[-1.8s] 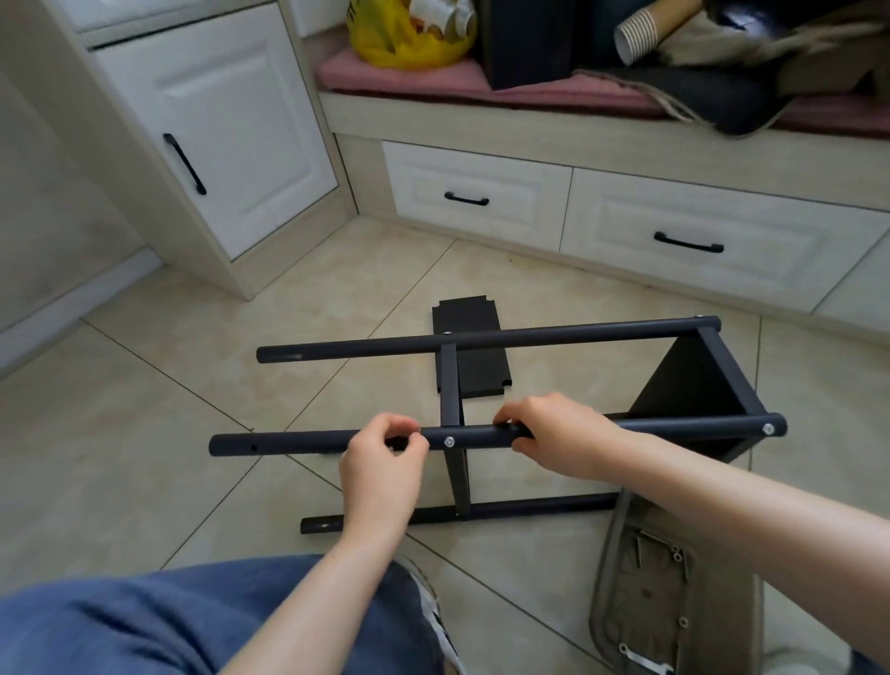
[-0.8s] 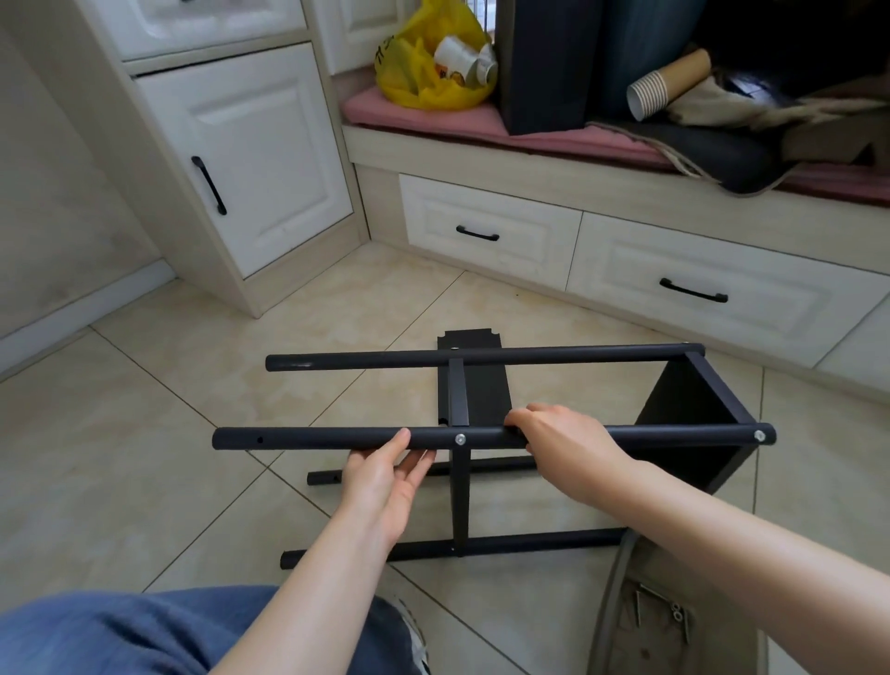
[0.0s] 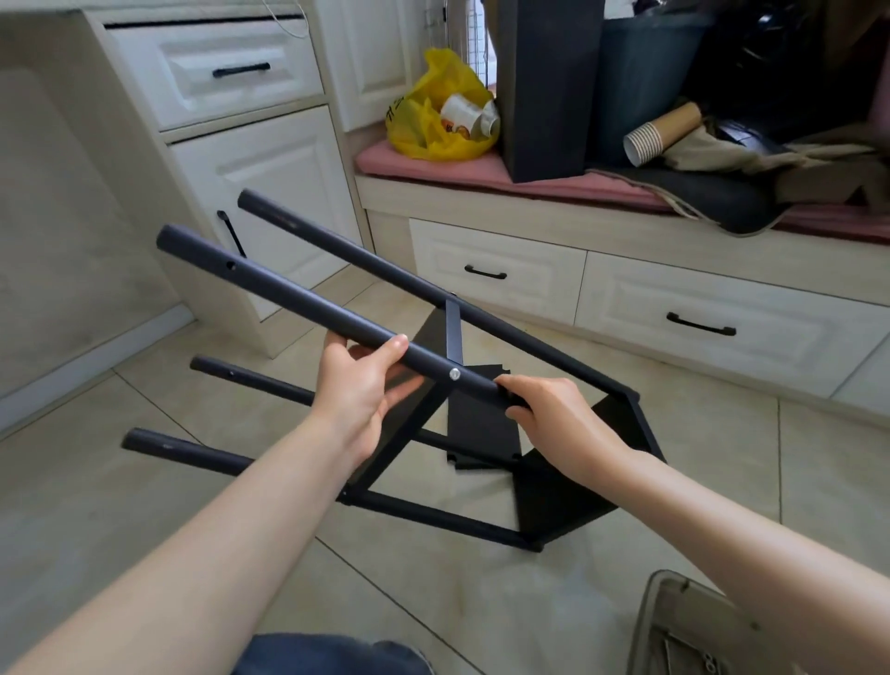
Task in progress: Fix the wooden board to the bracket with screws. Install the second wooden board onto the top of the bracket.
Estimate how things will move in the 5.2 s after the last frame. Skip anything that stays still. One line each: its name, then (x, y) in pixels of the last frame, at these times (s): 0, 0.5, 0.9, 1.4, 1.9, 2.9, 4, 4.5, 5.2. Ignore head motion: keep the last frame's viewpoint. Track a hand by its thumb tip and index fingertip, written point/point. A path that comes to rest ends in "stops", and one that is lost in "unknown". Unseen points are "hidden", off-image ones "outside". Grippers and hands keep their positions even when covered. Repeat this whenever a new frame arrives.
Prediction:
black four-post shelf rack: (424, 404) (433, 395) (479, 406) (537, 428) (572, 443) (585, 449) (645, 437) (678, 458) (678, 458)
left hand: (401, 339)/(377, 312) (502, 319)/(485, 296) (641, 387)/(633, 358) (791, 442)/(785, 405) (860, 494)/(860, 448) (491, 452)/(460, 464) (524, 460)/(525, 454) (412, 442)/(418, 441) (437, 463)/(434, 456)
right hand: (508, 404)/(489, 380) (523, 457)/(528, 427) (591, 515)/(592, 469) (688, 553)/(694, 508) (737, 582)/(732, 530) (788, 524)/(798, 489) (817, 591)/(822, 576) (538, 514)/(536, 506) (480, 462)/(499, 460)

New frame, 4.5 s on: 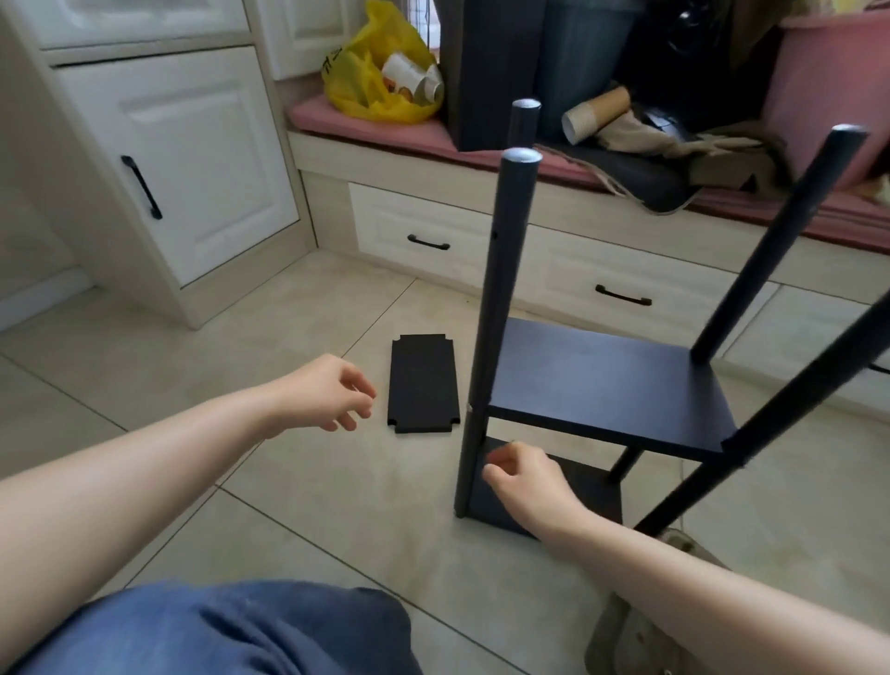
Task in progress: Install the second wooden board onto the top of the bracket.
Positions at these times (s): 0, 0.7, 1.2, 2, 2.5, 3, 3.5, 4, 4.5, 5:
black notched wooden board: (423, 383) (423, 383) (406, 374) (395, 382) (326, 345) (316, 330) (496, 360) (568, 376) (732, 271) (835, 108)
left hand: (367, 400)/(373, 399) (384, 428)/(380, 422) (398, 425)/(391, 412) (377, 414)/(383, 412) (311, 393)/(318, 385) (263, 324)/(276, 319) (291, 272)/(316, 286) (310, 297)/(343, 308) (422, 223)/(410, 260) (527, 19)/(488, 71)
right hand: (489, 461)/(486, 455) (427, 425)/(445, 423) (436, 428)/(451, 424) (413, 425)/(440, 418) (361, 389)/(374, 383) (396, 364)/(397, 361) (693, 353)/(646, 339) (819, 412)/(736, 382) outside outside

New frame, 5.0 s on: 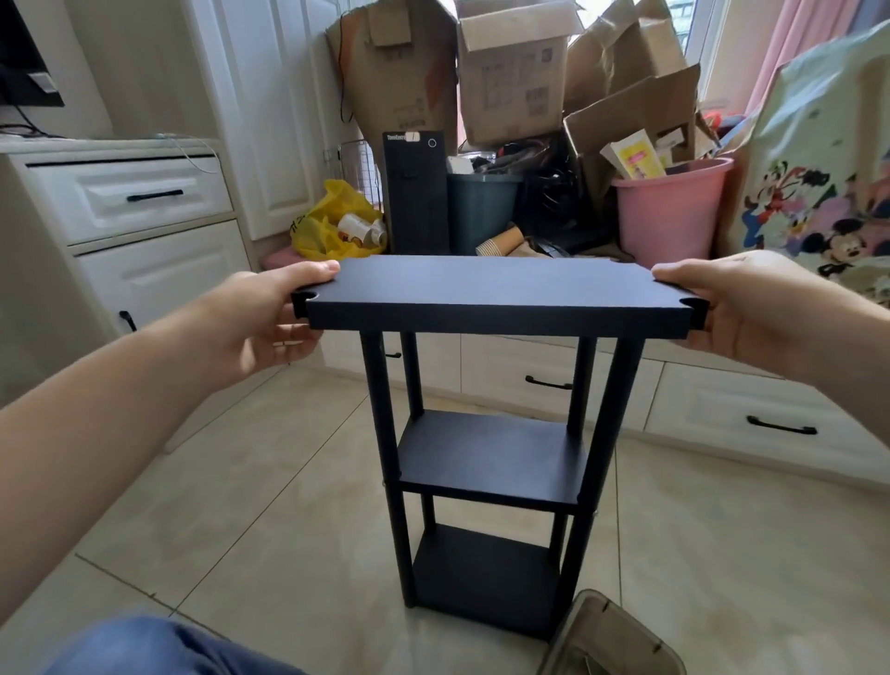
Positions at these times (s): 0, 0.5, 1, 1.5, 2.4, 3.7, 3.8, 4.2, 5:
black notched wooden board: (498, 291) (505, 267) (500, 289) (497, 289) (501, 289) (497, 290) (497, 291) (491, 295) (487, 295)
left hand: (339, 264)/(328, 284) (377, 248)/(371, 262) (383, 278)/(384, 293) stops
right hand: (646, 274)/(644, 282) (628, 257)/(635, 266) (612, 283)/(614, 288) (612, 281)/(613, 285) (610, 272)/(611, 278) (637, 276)/(632, 283) (632, 264)/(623, 286) (599, 264)/(601, 280) (590, 254)/(591, 278)

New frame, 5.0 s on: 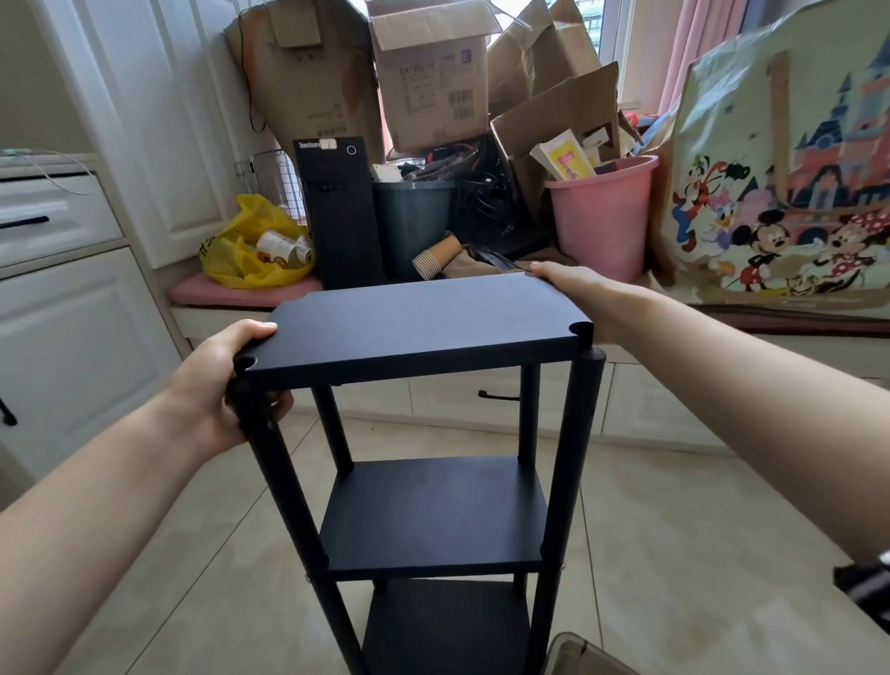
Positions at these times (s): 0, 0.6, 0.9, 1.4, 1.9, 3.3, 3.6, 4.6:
left hand: (282, 321)/(289, 339) (283, 315)/(287, 334) (281, 317)/(281, 338) (265, 310)/(263, 334) (264, 305)/(259, 336) (256, 339)/(291, 359) (258, 333)/(284, 355) (266, 324)/(277, 353)
right hand: (530, 269)/(534, 296) (528, 270)/(526, 290) (536, 289)/(543, 316) (538, 286)/(541, 298) (527, 306)/(532, 318) (532, 299)/(543, 312) (535, 291)/(542, 304) (532, 288)/(537, 299)

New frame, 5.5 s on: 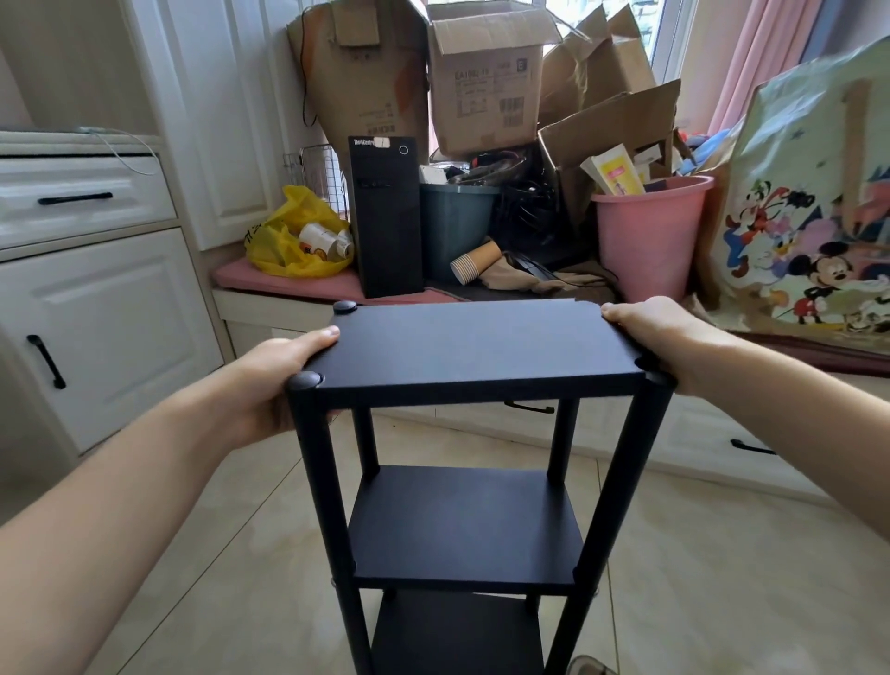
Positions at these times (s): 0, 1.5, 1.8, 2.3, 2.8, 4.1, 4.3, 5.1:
black four-post shelf rack: (463, 529) (464, 524) (459, 510) (457, 495) (493, 512) (489, 504) (498, 505) (500, 511)
black notched wooden board: (477, 348) (464, 374) (466, 358) (443, 351) (507, 351) (491, 347) (506, 350) (512, 361)
left hand: (343, 330)/(341, 367) (337, 349)/(345, 361) (346, 354)/(355, 361) (351, 367)/(377, 392) (497, 392)/(510, 391) (413, 364)/(423, 383) (434, 371)/(455, 393) (428, 384)/(449, 407)
right hand: (599, 306)/(609, 327) (620, 385)/(619, 386) (628, 347)/(604, 355) (550, 370)/(540, 391) (558, 378)/(550, 375) (563, 390)/(546, 396) (582, 388)/(572, 386) (594, 420)/(578, 409)

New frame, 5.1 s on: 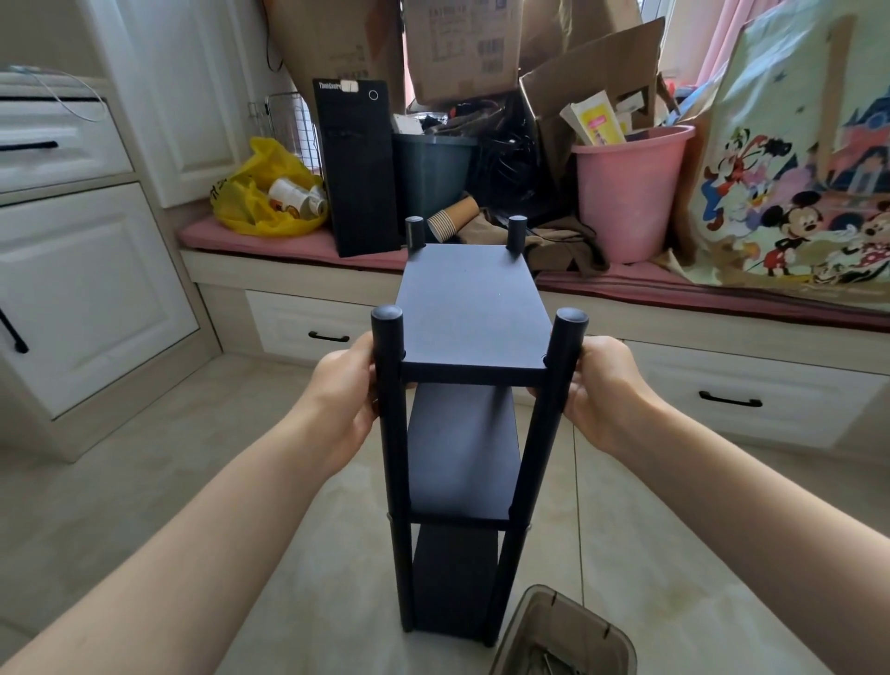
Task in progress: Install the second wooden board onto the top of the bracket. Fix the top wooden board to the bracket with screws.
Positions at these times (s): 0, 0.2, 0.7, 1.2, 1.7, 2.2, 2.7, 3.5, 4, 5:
black four-post shelf rack: (463, 454) (464, 455) (450, 459) (448, 450) (457, 439) (431, 435) (437, 441) (440, 442) (437, 456) (446, 462)
black notched wooden board: (471, 306) (471, 306) (450, 308) (439, 302) (448, 293) (431, 300) (429, 300) (427, 302) (428, 307) (432, 322)
left hand: (387, 330)/(408, 352) (388, 335)/(415, 352) (401, 337)/(406, 354) (413, 333)/(427, 358) (460, 325)/(470, 334) (488, 347)/(497, 340) (474, 337)/(490, 335) (468, 332)/(480, 325) (469, 332)/(476, 327) (473, 351)/(477, 343)
right hand: (553, 364)/(536, 352) (551, 365)/(534, 352) (541, 351)/(530, 349) (560, 303)/(532, 323) (508, 314)/(540, 278) (499, 349)/(488, 342) (502, 356)/(503, 332) (527, 347)/(521, 301) (556, 473)/(549, 464) outside

